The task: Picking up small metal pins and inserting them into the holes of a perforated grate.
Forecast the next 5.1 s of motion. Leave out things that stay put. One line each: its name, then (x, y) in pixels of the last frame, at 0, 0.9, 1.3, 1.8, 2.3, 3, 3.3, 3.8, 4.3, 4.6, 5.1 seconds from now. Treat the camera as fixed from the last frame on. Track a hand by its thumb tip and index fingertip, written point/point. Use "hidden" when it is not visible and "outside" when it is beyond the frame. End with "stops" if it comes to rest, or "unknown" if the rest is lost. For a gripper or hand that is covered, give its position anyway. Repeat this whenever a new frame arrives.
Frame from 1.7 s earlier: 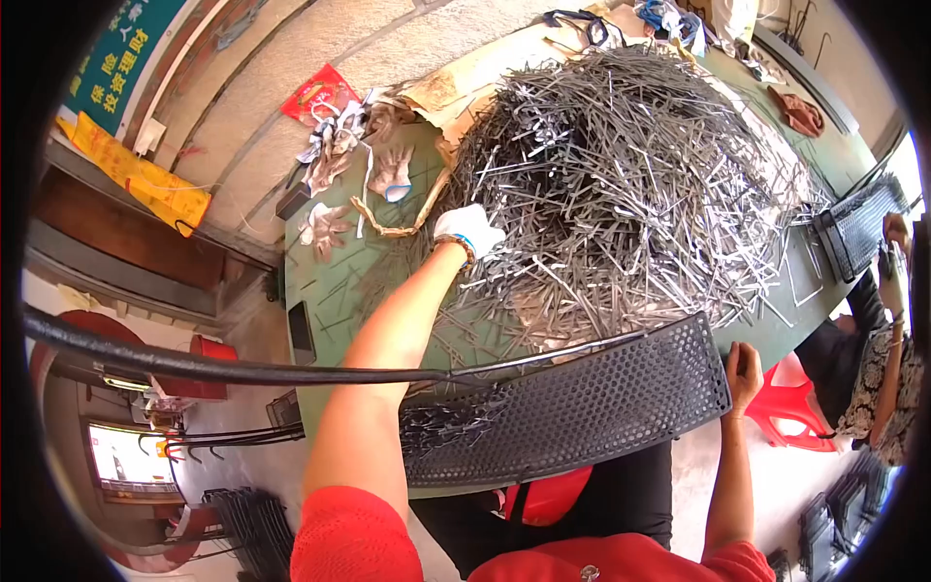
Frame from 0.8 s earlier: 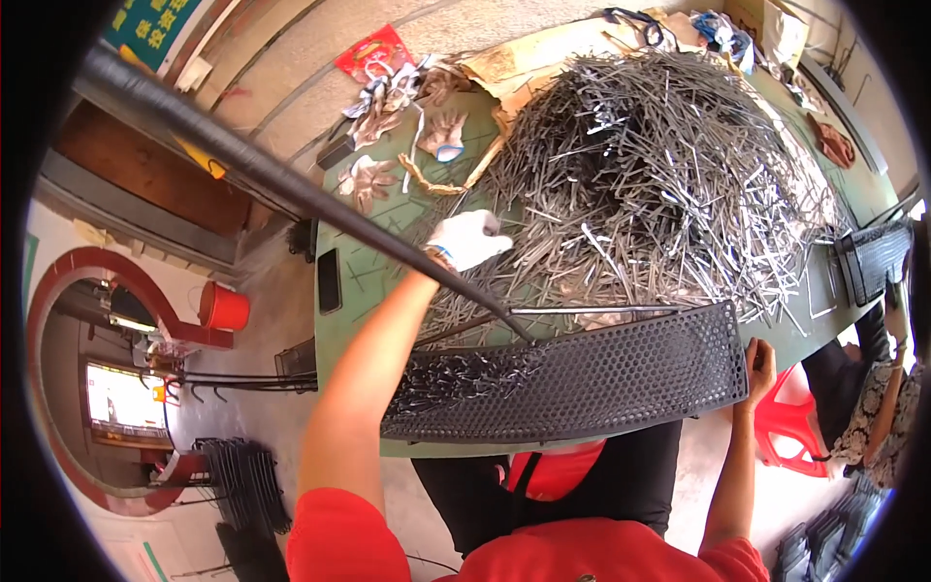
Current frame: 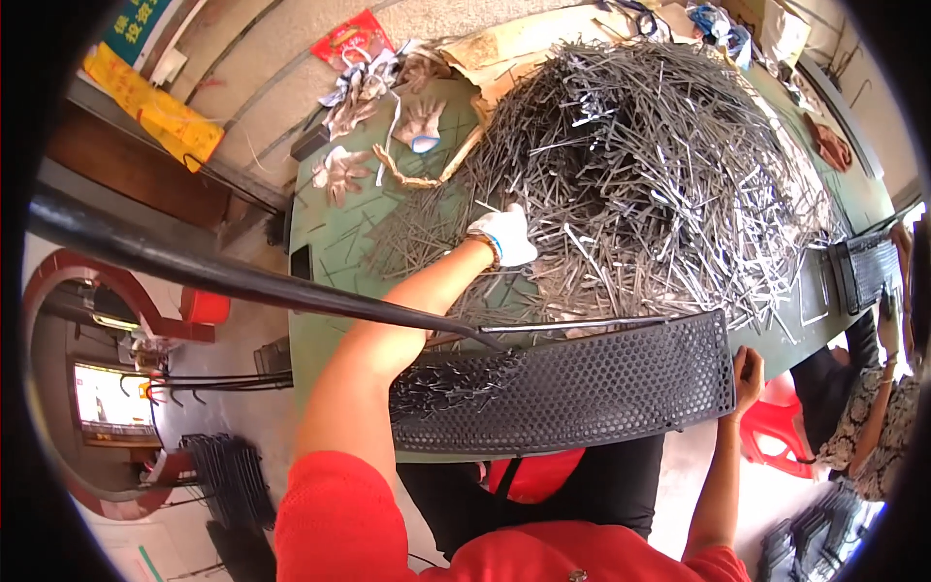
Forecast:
bundle of metal pins: hidden hidden hidden hidden (432, 235) (432, 249) (443, 261) (452, 257) (406, 233) (368, 212) (423, 211)
left hand: (523, 247)/(503, 218) (409, 287)/(397, 237) (418, 280)/(374, 220) (430, 274)/(408, 242) (431, 261)/(417, 236) (440, 285)/(433, 249) (446, 287)/(443, 251) (444, 281)/(441, 257) (427, 251)/(424, 242) (399, 220)/(395, 217) (444, 211)/(421, 183)
right hand: (741, 350)/(741, 352) (745, 342)/(744, 343) (744, 338)/(743, 341) (744, 338)/(744, 341) (744, 337)/(744, 339) (739, 338)/(742, 339) (741, 344)/(744, 347) (756, 320)/(753, 320) (750, 321)/(745, 331) stops

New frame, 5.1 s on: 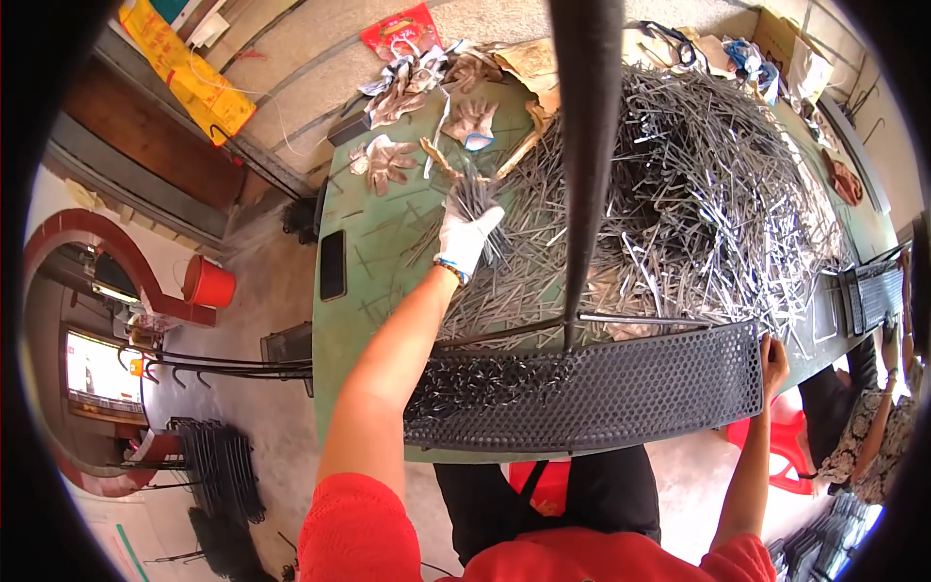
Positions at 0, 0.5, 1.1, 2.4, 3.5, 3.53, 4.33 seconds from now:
bundle of metal pins: (477, 211) (478, 194) (495, 221) (370, 251) (531, 497) (532, 500) (565, 531)
left hand: (498, 213)/(476, 184) (495, 204)/(490, 197) (518, 222)/(495, 188) (314, 205)/(355, 222) (546, 488)/(542, 482) (544, 492)/(542, 486) (581, 523)/(590, 519)
right hand: (767, 337)/(765, 345) (765, 340)/(763, 349) (766, 337)/(764, 348) (738, 406)/(728, 388) (574, 476)/(542, 472) (576, 480)/(543, 473) (563, 472)/(548, 478)

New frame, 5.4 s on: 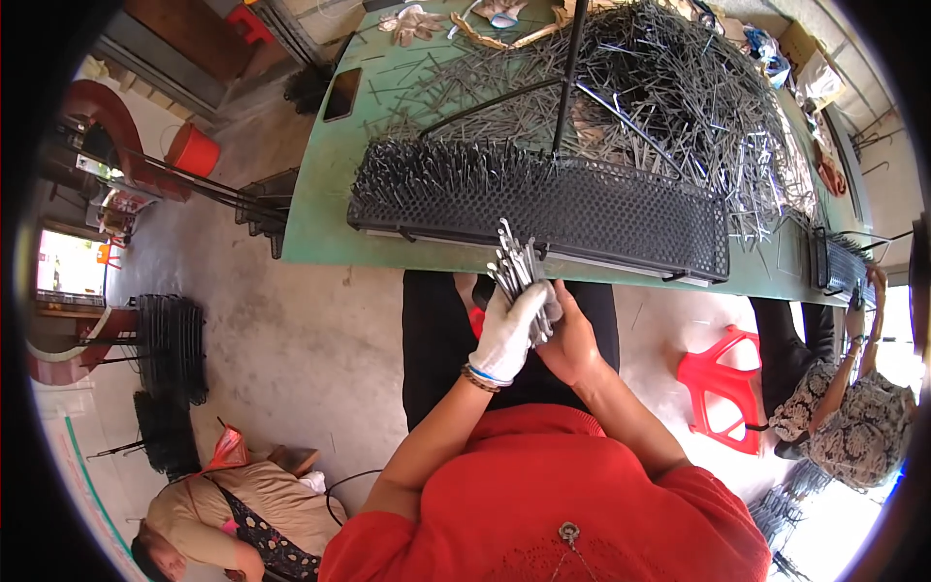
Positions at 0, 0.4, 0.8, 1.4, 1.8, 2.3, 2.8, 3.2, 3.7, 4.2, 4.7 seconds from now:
bundle of metal pins: (524, 284) (539, 299) (535, 304) (463, 296) (329, 270) (341, 234) (342, 248) (335, 269) (463, 297) (536, 277) (534, 285)
thin metal pin: hidden (546, 255) (555, 262) (486, 161) hidden hidden hidden hidden hidden hidden hidden
left hand: (540, 288)/(544, 288) (559, 313)/(560, 304) (552, 315)/(558, 304) (478, 299)/(485, 290) (339, 253)/(342, 248) (355, 222)/(352, 221) (355, 235)/(349, 233) (348, 254)/(343, 253) (489, 299)/(489, 301) (552, 280)/(558, 294) (555, 286)/(561, 287)
right hand: (561, 282)/(526, 279) (569, 233)/(552, 242) (565, 229)/(558, 233) (492, 157)/(498, 142) (470, 173)/(471, 163) (602, 212)/(604, 195) (744, 248)/(737, 252) (743, 239)/(735, 253) (666, 238)/(687, 212) (619, 251)/(638, 220) (559, 267)/(559, 265)

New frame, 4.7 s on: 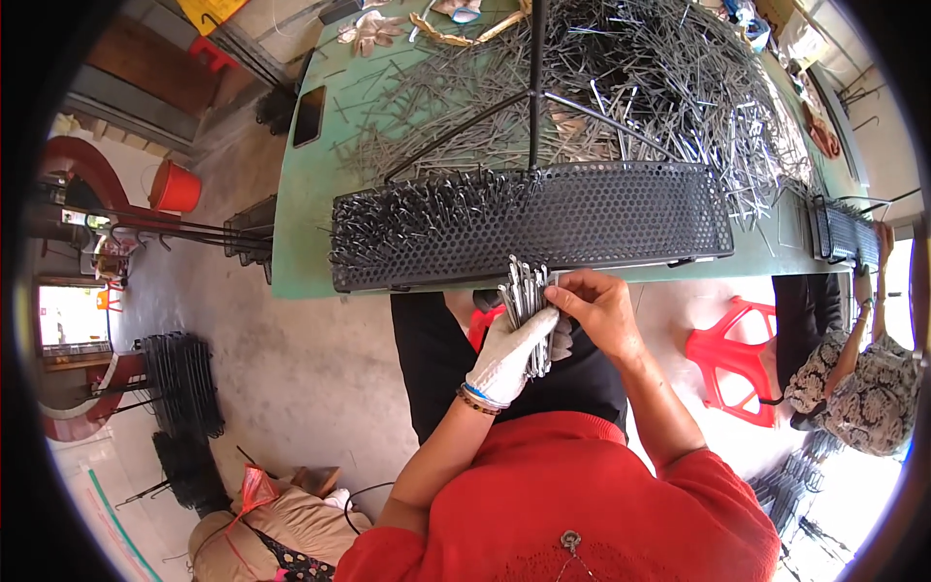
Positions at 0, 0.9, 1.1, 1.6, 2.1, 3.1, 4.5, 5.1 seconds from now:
bundle of metal pins: (529, 311) (536, 298) (537, 297) (537, 294) (540, 292) (541, 290) (555, 294) (555, 289)
thin metal pin: (548, 295) (563, 161) (551, 166) hidden hidden hidden hidden hidden
left hand: (550, 312)/(556, 308) (547, 295)/(557, 303) (553, 301)/(558, 305) (553, 296)/(561, 298) (558, 297)/(562, 295) (560, 296)/(565, 290) (577, 298)/(576, 291) (574, 296)/(578, 296)
right hand: (552, 291)/(552, 286) (568, 154)/(576, 134) (559, 162)/(564, 145) (570, 205)/(575, 192) (598, 174)/(599, 161) (567, 192)/(570, 183) (593, 143)/(592, 133) (576, 157)/(576, 145)

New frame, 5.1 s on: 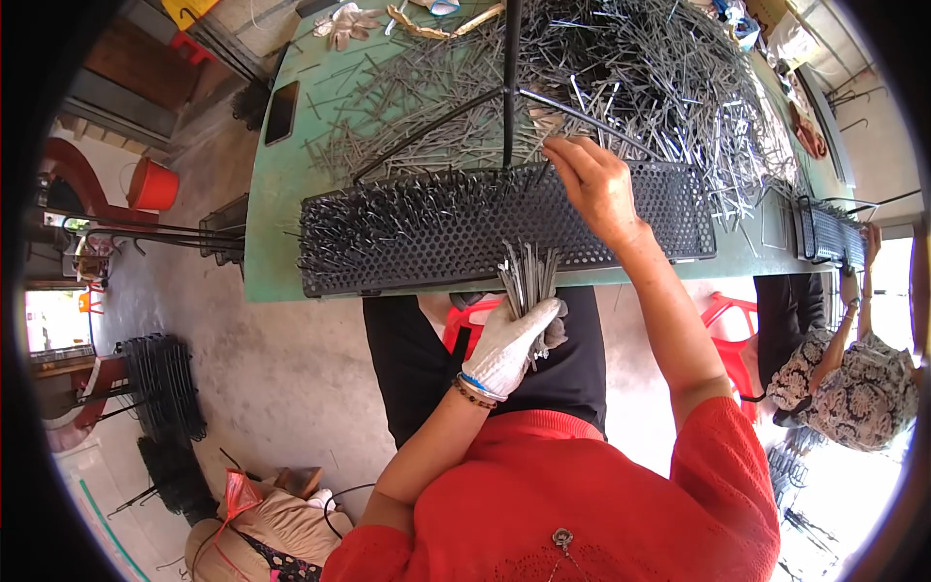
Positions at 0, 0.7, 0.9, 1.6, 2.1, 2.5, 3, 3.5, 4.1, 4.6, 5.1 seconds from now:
bundle of metal pins: (529, 295) (524, 287) (521, 287) (534, 295) (534, 295) (532, 292) (534, 286) (550, 288) (546, 285) stops
thin metal pin: hidden (546, 267) (556, 263) (563, 161) (552, 165) hidden hidden hidden hidden hidden hidden
thin metal pin: hidden hidden hidden hidden hidden hidden (575, 239) (571, 164) (569, 164) (566, 165) (552, 168)
left hand: (550, 304)/(553, 303) (543, 294)/(549, 285) (539, 291)/(547, 284) (559, 296)/(559, 296) (558, 306)/(558, 302) (550, 300)/(556, 300) (553, 293)/(562, 286) (561, 293)/(570, 294) (563, 297)/(568, 299) (566, 299)/(567, 302) (560, 296)/(565, 312)
right hand: (553, 158)/(553, 145) (549, 244)/(550, 249) (567, 227)/(562, 235) (576, 146)/(579, 134) (562, 159)/(564, 147) (558, 173)/(561, 159) (592, 198)/(588, 192) (583, 145)/(588, 131) (582, 140)/(589, 129) (577, 139)/(581, 129) (566, 166)/(568, 153)

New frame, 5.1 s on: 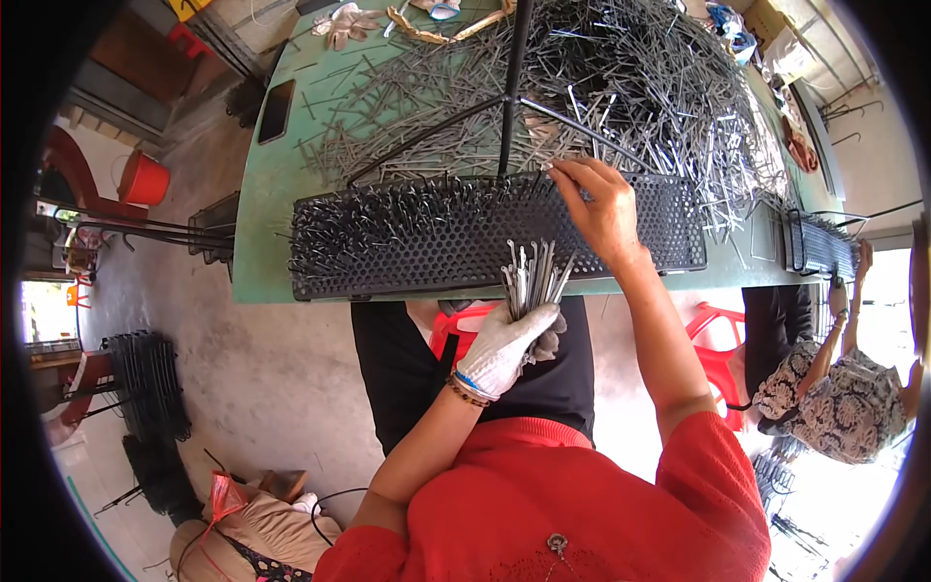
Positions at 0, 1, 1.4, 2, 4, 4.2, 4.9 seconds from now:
bundle of metal pins: (534, 292) (518, 294) stops
thin metal pin: hidden (556, 244) (558, 176) (533, 179) hidden hidden hidden
right hand: (560, 175)/(563, 163) (569, 205)/(568, 207) (573, 162)/(573, 150) (541, 170)/(546, 159) stops

